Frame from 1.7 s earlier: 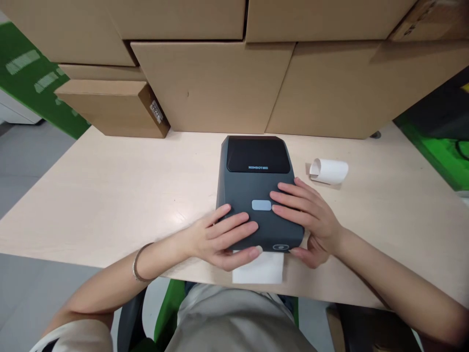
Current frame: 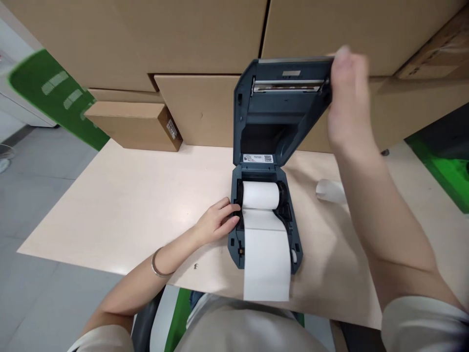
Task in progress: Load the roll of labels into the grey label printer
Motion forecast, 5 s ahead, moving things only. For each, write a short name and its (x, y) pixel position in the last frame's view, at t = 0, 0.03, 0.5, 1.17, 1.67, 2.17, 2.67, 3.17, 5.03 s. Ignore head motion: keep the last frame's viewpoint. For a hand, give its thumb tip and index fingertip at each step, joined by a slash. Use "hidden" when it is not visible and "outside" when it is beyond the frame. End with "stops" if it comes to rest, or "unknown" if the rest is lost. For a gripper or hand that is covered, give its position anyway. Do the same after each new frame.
large white label roll: (261, 196) (261, 196) (259, 193) (337, 181) (301, 182) stops
small white label roll: (331, 192) (331, 192) (331, 192) hidden hidden (333, 192) (333, 176) (265, 191) (259, 204)
left hand: (237, 216)/(241, 211) (237, 217)/(240, 212) (236, 216)/(238, 214) (237, 215)/(238, 215) (237, 214)/(238, 215) (237, 214)/(238, 214) (237, 214)/(239, 215) (237, 215)/(239, 215) (254, 287)/(262, 294)

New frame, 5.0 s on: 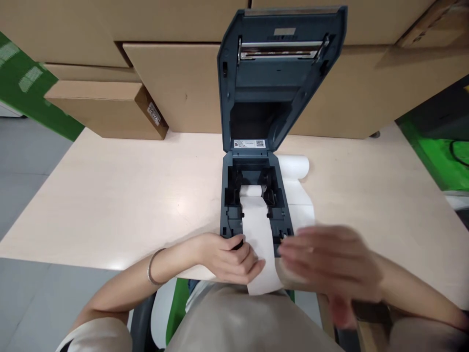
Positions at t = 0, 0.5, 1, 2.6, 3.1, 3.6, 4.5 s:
grey label printer: (255, 164) (254, 164) (258, 199) (254, 161) (254, 161) (260, 179) (255, 161)
small white label roll: (251, 192) (251, 192) hidden (251, 194) (252, 196) (284, 196) (295, 156)
left hand: (247, 273)/(255, 279) (246, 274)/(240, 279) unknown
right hand: (302, 294)/(275, 260) (365, 64)/(331, 42) (283, 255)/(265, 212) outside/(283, 20) (245, 189)/(246, 182) (265, 192)/(258, 187) (275, 155)/(269, 141)

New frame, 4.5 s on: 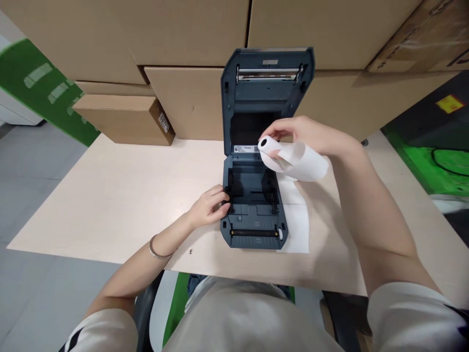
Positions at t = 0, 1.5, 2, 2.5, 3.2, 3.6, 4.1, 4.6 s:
grey label printer: (254, 164) (252, 165) (251, 162) (252, 163) (252, 164) (252, 164) (252, 165) (259, 193)
large white label roll: hidden (307, 178) (252, 178) (251, 183) stops
small white label roll: (286, 156) hidden hidden (314, 185) stops
left hand: (229, 203)/(228, 205) (230, 203)/(229, 205) (230, 203)/(230, 206) (229, 202)/(230, 206) (229, 203)/(233, 202) (228, 203)/(236, 199) (209, 195)/(212, 178) (204, 224)/(204, 187)
right hand: (270, 156)/(266, 145) (305, 199)/(296, 164) (259, 190)/(247, 169) (247, 204)/(243, 185) (239, 264)/(237, 220) (265, 232)/(258, 213) (275, 86)/(281, 42) (299, 246)/(280, 208)

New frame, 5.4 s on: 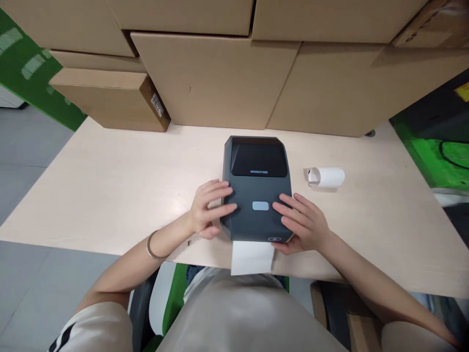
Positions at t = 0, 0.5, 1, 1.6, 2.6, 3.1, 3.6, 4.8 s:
grey label printer: (257, 190) (257, 189) (252, 158) (253, 151) stops
large white label roll: (252, 173) (252, 173) (252, 173) (250, 172) (295, 146) (289, 154) stops
small white label roll: (326, 177) (326, 177) (326, 177) (326, 177) (326, 177) (326, 177) (324, 174) (242, 176)
right hand: (270, 241)/(269, 224) (276, 243)/(278, 245) (344, 79)/(314, 54) (248, 177)/(245, 167) (294, 158)/(290, 137) (300, 149)/(302, 127) (319, 188)/(319, 172) (251, 187)/(244, 182)

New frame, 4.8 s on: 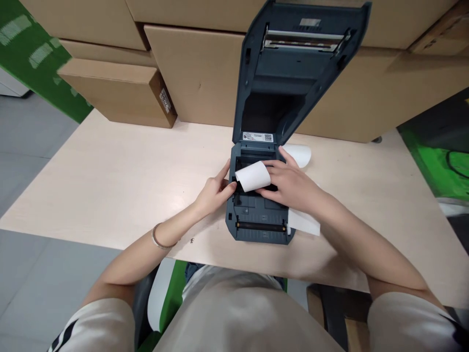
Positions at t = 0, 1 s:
right hand: (258, 187)/(250, 182) (282, 234)/(267, 236)

